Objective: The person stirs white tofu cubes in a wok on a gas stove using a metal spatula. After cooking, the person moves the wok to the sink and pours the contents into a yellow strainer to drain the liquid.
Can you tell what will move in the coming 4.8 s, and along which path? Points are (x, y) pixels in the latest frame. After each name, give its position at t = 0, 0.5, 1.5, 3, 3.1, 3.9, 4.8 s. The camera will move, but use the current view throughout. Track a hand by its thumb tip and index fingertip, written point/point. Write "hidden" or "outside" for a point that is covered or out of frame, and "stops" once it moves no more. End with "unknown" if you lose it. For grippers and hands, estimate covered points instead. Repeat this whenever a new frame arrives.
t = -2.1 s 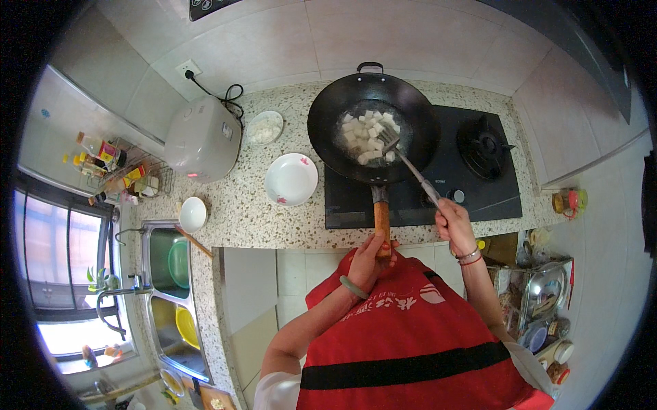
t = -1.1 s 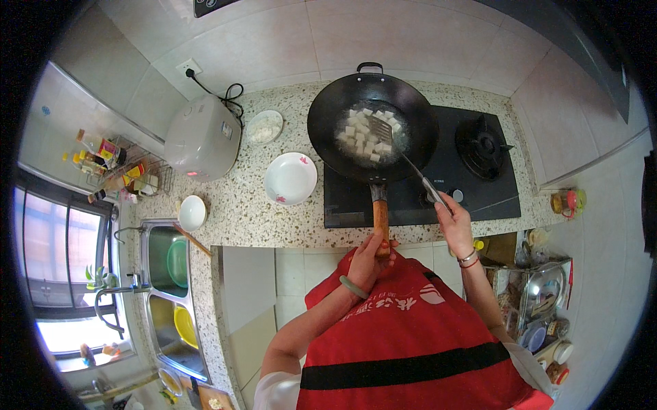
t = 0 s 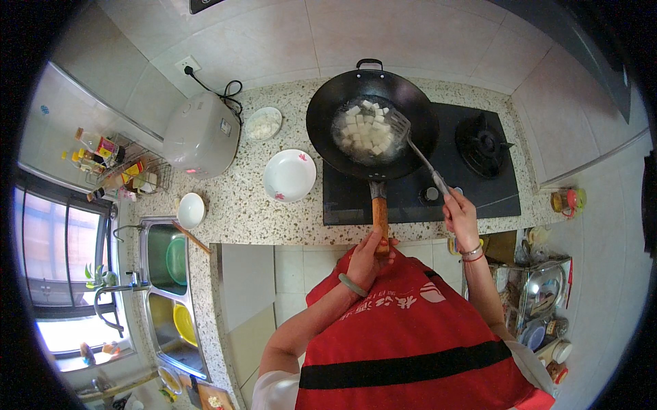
metal slotted spatula: (424, 160) (438, 169) (410, 172) (429, 153) (429, 153) (425, 163) (405, 178)
right hand: (447, 196)/(442, 189) (473, 208)/(472, 192) (440, 205)/(437, 189) (458, 188)/(456, 178) (458, 189)/(456, 178) (460, 200)/(454, 191) (433, 214)/(433, 196)

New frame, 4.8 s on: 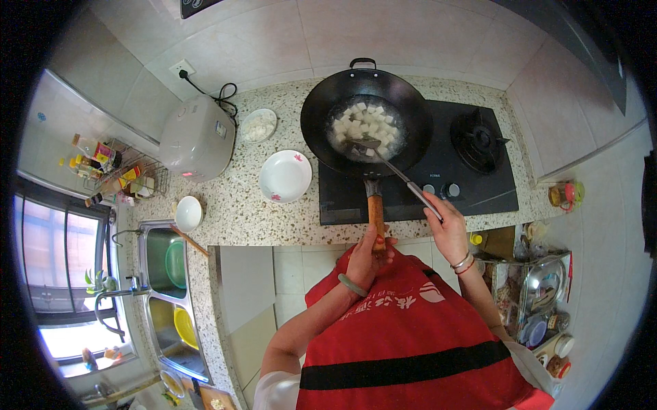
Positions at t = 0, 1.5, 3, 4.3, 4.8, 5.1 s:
metal slotted spatula: (400, 175) (414, 169) (420, 152) (417, 159) (397, 153) (398, 151)
right hand: (429, 211)/(428, 193) (448, 189)/(437, 184) (452, 183)/(447, 172) (448, 181)/(438, 172) (425, 173)/(417, 163) (433, 174)/(423, 167)

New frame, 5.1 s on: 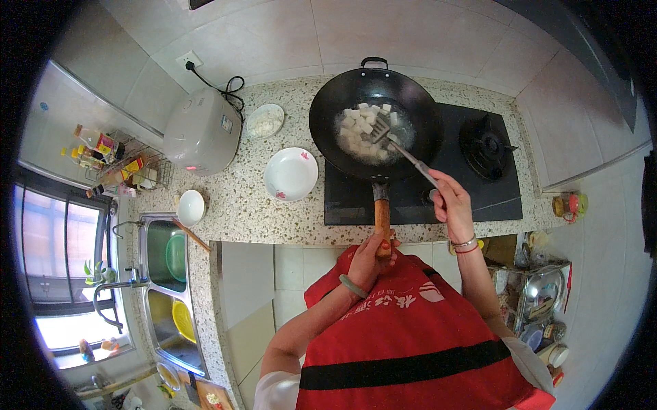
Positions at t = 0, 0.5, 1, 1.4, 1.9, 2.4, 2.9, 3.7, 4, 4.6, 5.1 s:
metal slotted spatula: (408, 156) (450, 153) (435, 171) (413, 167) (403, 151) (418, 148) (444, 145) (416, 154) (401, 150) (435, 160) (438, 176)
right hand: (442, 181)/(432, 173) (487, 183)/(476, 191) (474, 181)/(464, 192) (449, 181)/(443, 193) (433, 170)/(426, 177) (442, 174)/(437, 181) (466, 186)/(457, 185) (444, 174)/(433, 173) (432, 169)/(422, 169) (474, 186)/(461, 192) (478, 177)/(465, 186)

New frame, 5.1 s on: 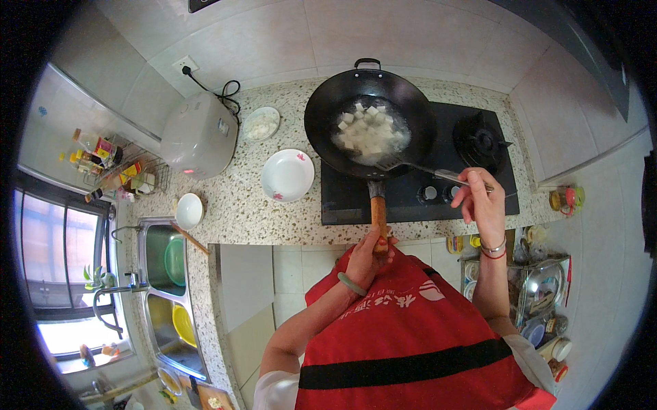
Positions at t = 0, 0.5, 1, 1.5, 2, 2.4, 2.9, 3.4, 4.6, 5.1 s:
metal slotted spatula: (432, 171) (391, 160) (400, 145) (427, 141) (422, 143) (425, 145) (434, 164) (412, 164) (421, 156) (425, 155)
right hand: (471, 170)/(459, 180) (428, 165)/(415, 172) (434, 161)/(423, 159) (457, 177)/(447, 170) (441, 175)/(434, 167) (449, 179)/(441, 171) (455, 187)/(448, 185) (434, 187)/(426, 181) (451, 178)/(442, 175) (464, 175)/(451, 176)

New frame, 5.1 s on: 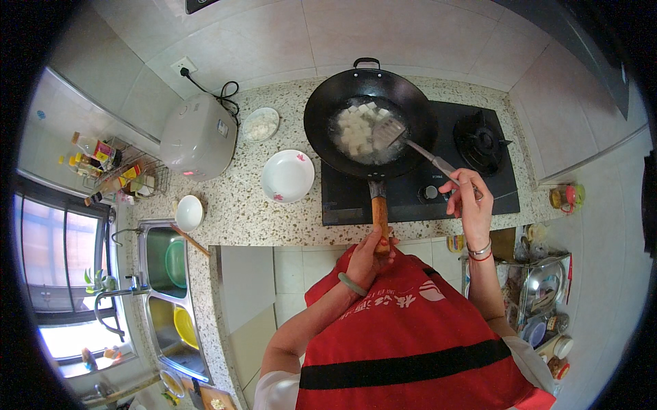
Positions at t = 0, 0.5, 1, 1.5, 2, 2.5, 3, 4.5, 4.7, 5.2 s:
metal slotted spatula: (426, 155) (428, 151) (421, 153) (415, 158) (416, 148) (415, 150) (412, 159) (402, 159) (402, 158) (412, 158)
right hand: (465, 174)/(452, 176) (455, 176)/(445, 175) (452, 174)/(442, 174) (443, 180)/(435, 180) (445, 180)/(438, 172) (439, 184)/(433, 175) (442, 189)/(435, 181) (433, 197)/(425, 183) (433, 196)/(426, 182) (442, 191)/(435, 178)

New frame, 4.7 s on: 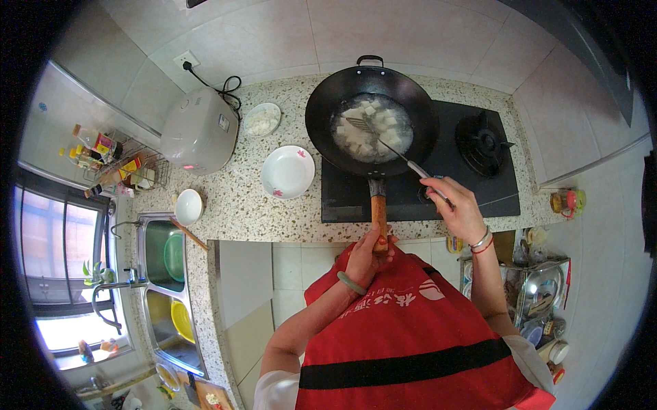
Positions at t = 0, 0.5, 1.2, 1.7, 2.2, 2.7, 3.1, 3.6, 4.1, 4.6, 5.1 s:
metal slotted spatula: (402, 157) (413, 157) (427, 155) (440, 159) (433, 157) (434, 151) (433, 150) (424, 147) (451, 154) (414, 156) (420, 130)
left hand: (373, 226)/(388, 228) (373, 225)/(389, 227) (374, 225)/(382, 240) (374, 226)/(388, 231) (375, 226)/(389, 229) (374, 226)/(388, 230) (375, 226)/(383, 239) (373, 225)/(388, 229) (373, 226)/(388, 230) (374, 225)/(384, 236) (374, 226)/(383, 238)
right hand: (433, 196)/(427, 182) (442, 191)/(436, 178) (457, 184)/(450, 175) (474, 180)/(465, 178) (475, 165)/(466, 165) (470, 158)/(463, 154) (471, 153)/(462, 152) (460, 152)/(451, 151) (473, 164)/(467, 163) (451, 161)/(439, 162) (446, 160)/(438, 151)

